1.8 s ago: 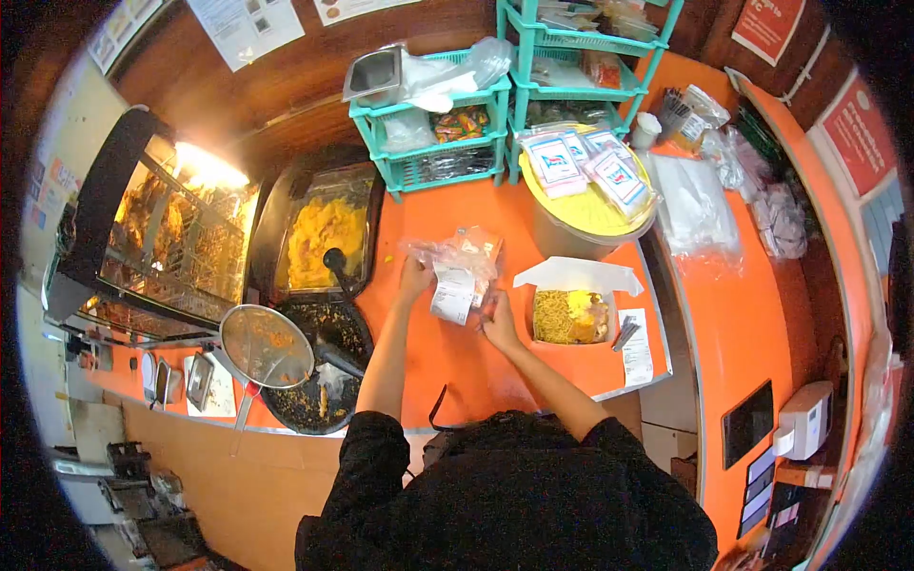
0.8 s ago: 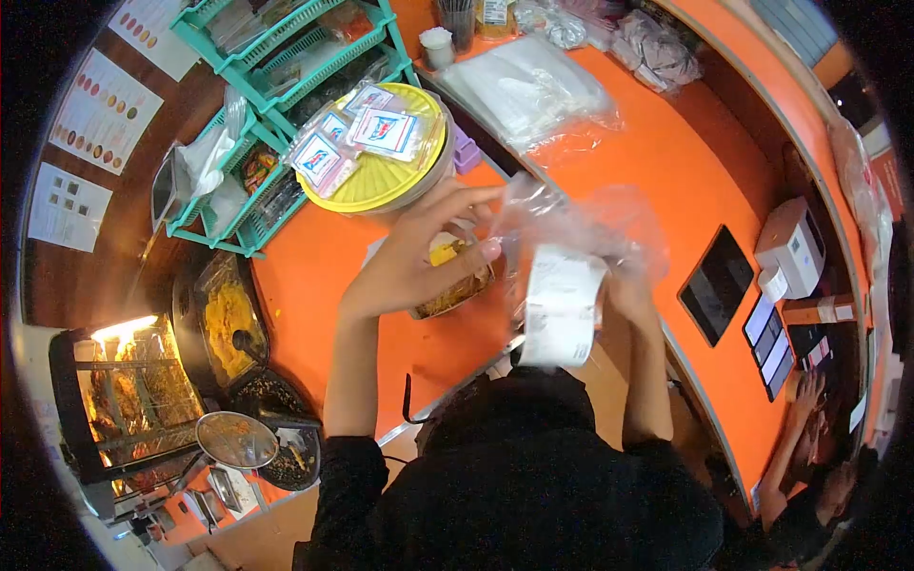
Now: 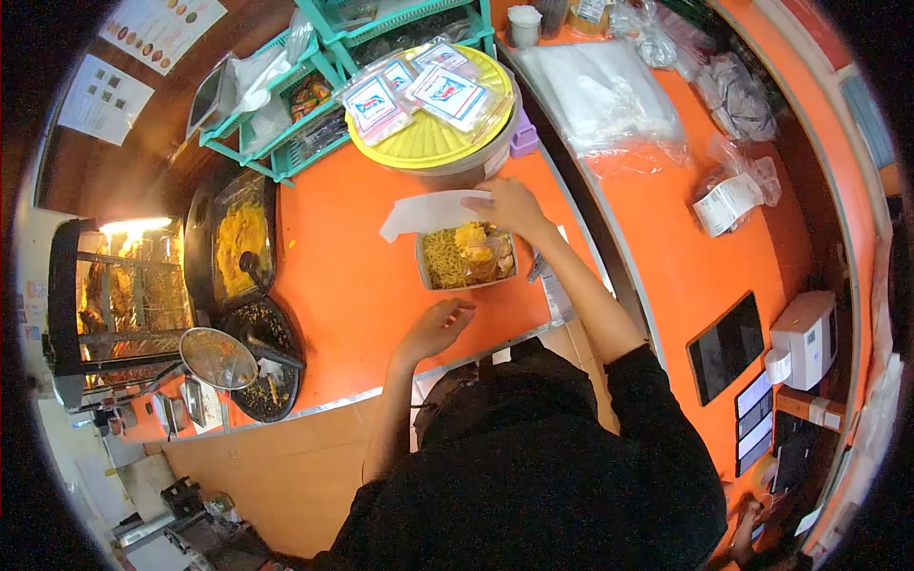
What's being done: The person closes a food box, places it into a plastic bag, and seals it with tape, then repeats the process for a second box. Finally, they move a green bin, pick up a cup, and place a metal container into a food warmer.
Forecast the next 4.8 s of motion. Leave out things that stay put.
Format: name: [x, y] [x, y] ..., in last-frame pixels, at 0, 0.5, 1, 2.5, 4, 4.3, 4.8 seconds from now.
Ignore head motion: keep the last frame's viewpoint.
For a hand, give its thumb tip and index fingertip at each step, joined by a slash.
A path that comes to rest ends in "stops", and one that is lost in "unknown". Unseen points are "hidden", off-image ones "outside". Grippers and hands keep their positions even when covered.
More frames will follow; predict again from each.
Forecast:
red cardboard food box: [466, 250] [439, 275] [408, 302] [399, 296] [416, 292] [412, 293] [413, 284]
left hand: [470, 313]/[470, 309] [462, 331]/[446, 299] [377, 355]/[375, 350] [361, 318]/[364, 316] [439, 305]/[415, 269] [436, 310]/[405, 272] [440, 303]/[408, 266]
right hand: [470, 210]/[479, 192] [463, 261]/[466, 236] [426, 306]/[431, 272] [425, 280]/[433, 271] [519, 120]/[529, 109] [529, 135]/[531, 137] [473, 229]/[479, 235]

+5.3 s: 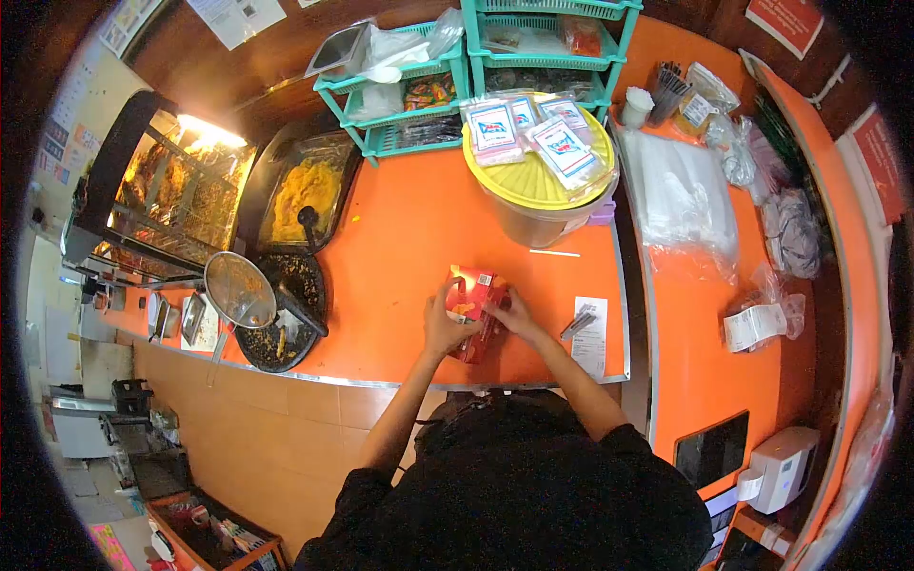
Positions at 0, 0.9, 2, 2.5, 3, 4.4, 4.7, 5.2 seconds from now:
red cardboard food box: [473, 307] [485, 273] [468, 280] stops
clear plastic bag: hidden hidden [693, 199] [694, 206] [696, 196] [765, 149] [805, 121] [539, 236]
left hand: [479, 324]/[460, 281] [466, 262]/[461, 264] [447, 309]/[455, 337] [485, 297]/[486, 327] [525, 283]/[521, 312] [638, 299]/[637, 302] [639, 299]/[641, 298] [499, 243]/[520, 199]
right hand: [484, 301]/[492, 288] [691, 205]/[698, 203] [703, 173]/[708, 176] [701, 182]/[708, 189] [714, 162]/[716, 174] [787, 104]/[790, 112] [839, 88]/[840, 91] [570, 267]/[535, 249]

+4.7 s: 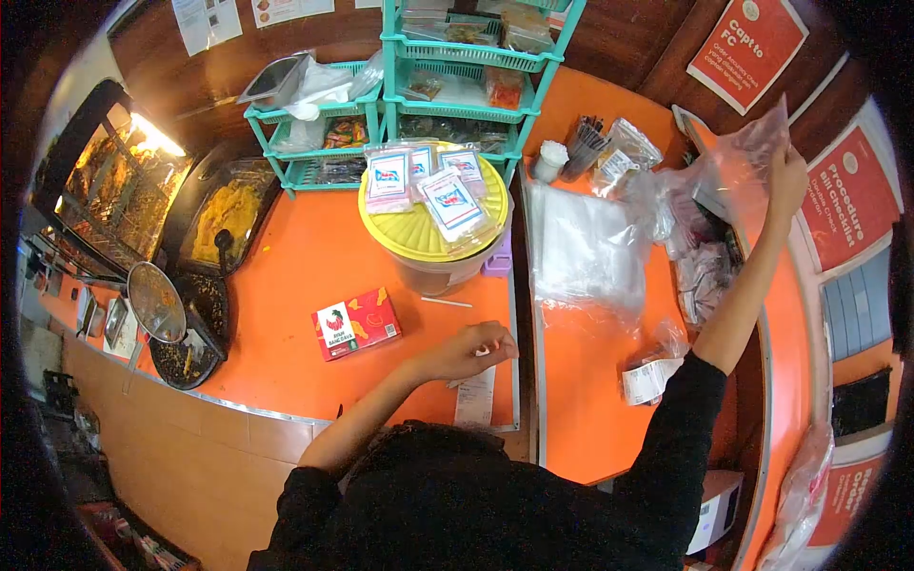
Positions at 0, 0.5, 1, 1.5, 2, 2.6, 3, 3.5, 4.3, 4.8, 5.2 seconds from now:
clear plastic bag: [725, 174] [380, 290] [262, 392] [301, 376] [303, 386] [302, 370] [298, 357] [298, 373] [310, 379] [279, 389] [280, 362]
left hand: [508, 355]/[512, 354] [341, 295]/[377, 252] [190, 376]/[219, 360] [246, 368]/[252, 370] [296, 401]/[298, 394] [284, 388]/[283, 379] [258, 372]/[254, 356] [241, 380]/[237, 360] [257, 412]/[261, 403] [263, 403]/[259, 383] [255, 396]/[245, 367]
right hand: [772, 136]/[774, 140] [397, 324]/[375, 303] [322, 342]/[314, 351] [286, 380]/[294, 386] [272, 416]/[290, 406] [316, 368]/[326, 367] [333, 349]/[341, 333] [353, 351]/[360, 350] [383, 347]/[389, 349] [302, 369]/[307, 362] [327, 341]/[336, 341]

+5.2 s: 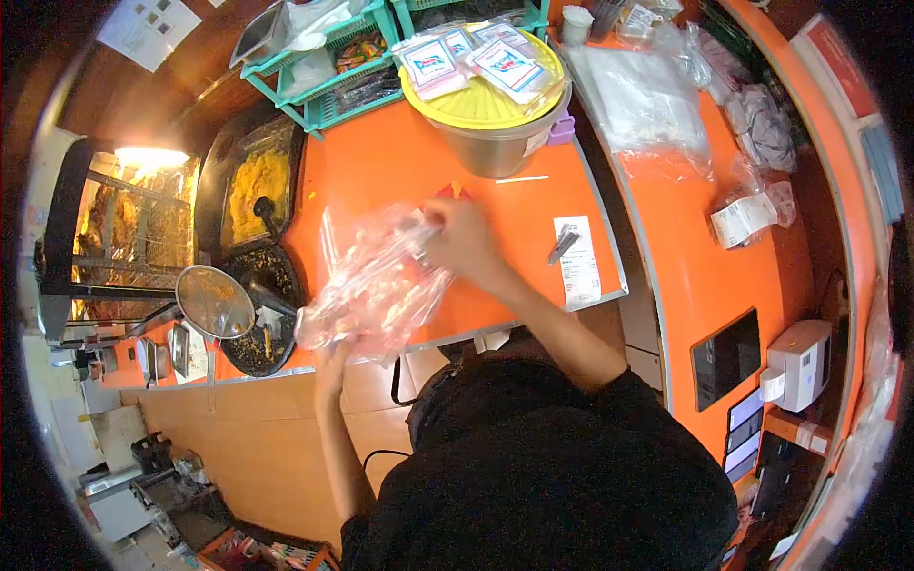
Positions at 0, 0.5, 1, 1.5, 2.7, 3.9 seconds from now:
red cardboard food box: [433, 217] [433, 217] [433, 217] [433, 217] [433, 217] [410, 225]
clear plastic bag: [374, 285] [419, 290] [384, 285] [383, 289] [386, 244] [419, 324]
left hand: [355, 337]/[334, 311] [391, 335]/[369, 311] [328, 331]/[323, 314] [367, 322]/[337, 299] [367, 304]/[351, 265] [385, 372]/[365, 318]
right hand: [424, 239]/[434, 236] [444, 224]/[457, 210] [453, 234]/[445, 198] [431, 250]/[415, 232] outside [412, 252]/[359, 231]

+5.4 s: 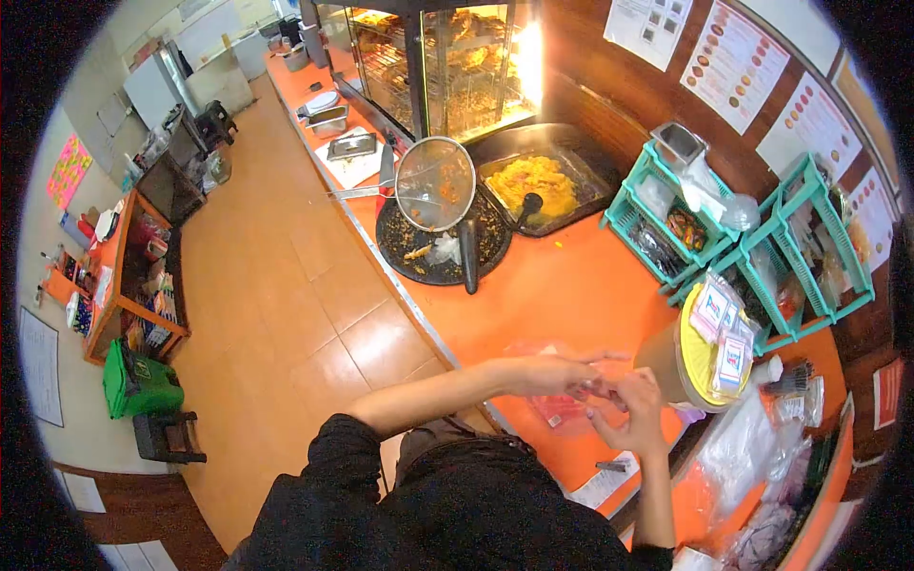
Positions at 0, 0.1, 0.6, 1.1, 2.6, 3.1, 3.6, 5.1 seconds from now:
red cardboard food box: [560, 405] [566, 400] [533, 391] [530, 382] [559, 406] [548, 375] [549, 373] [562, 385]
clear plastic bag: [564, 388] [572, 384] [540, 385] [531, 368] [571, 387] [546, 357] [549, 355] [570, 365]
left hand: [603, 369]/[620, 357] [604, 361]/[622, 357] [485, 376]/[533, 297] [541, 405]/[558, 362] [581, 386]/[585, 383] [558, 367]/[556, 360] [563, 362]/[562, 358] [574, 371]/[571, 367]
right hand: [589, 413]/[606, 393] [577, 402]/[618, 365] [546, 393]/[556, 384] [535, 384]/[536, 354] [616, 427]/[603, 432] [780, 366]/[782, 365] [802, 367]/[805, 363] [579, 383]/[586, 382]

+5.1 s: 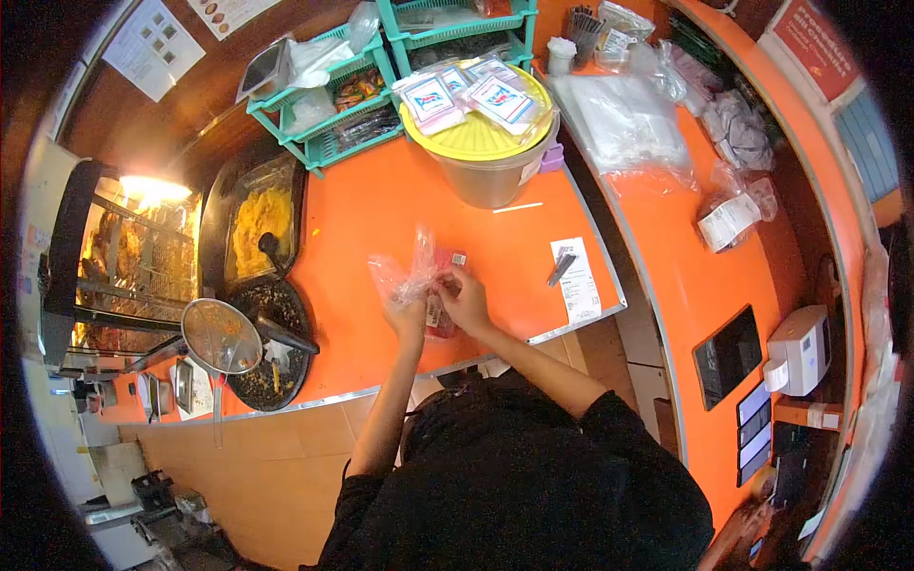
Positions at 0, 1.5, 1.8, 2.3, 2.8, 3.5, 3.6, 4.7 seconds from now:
left hand: [424, 286]/[420, 286] [430, 297]/[428, 291] [426, 304]/[421, 297] [433, 302]/[425, 297] [416, 231]/[383, 218] [573, 302]/[572, 238] [573, 298]/[571, 236] [554, 158]/[553, 161]
right hand: [438, 285]/[439, 278] [442, 289]/[440, 279] [449, 288]/[447, 278] [445, 300]/[442, 290] [568, 272]/[569, 267] [586, 297]/[595, 279] [586, 297]/[594, 277] [590, 206]/[591, 206]

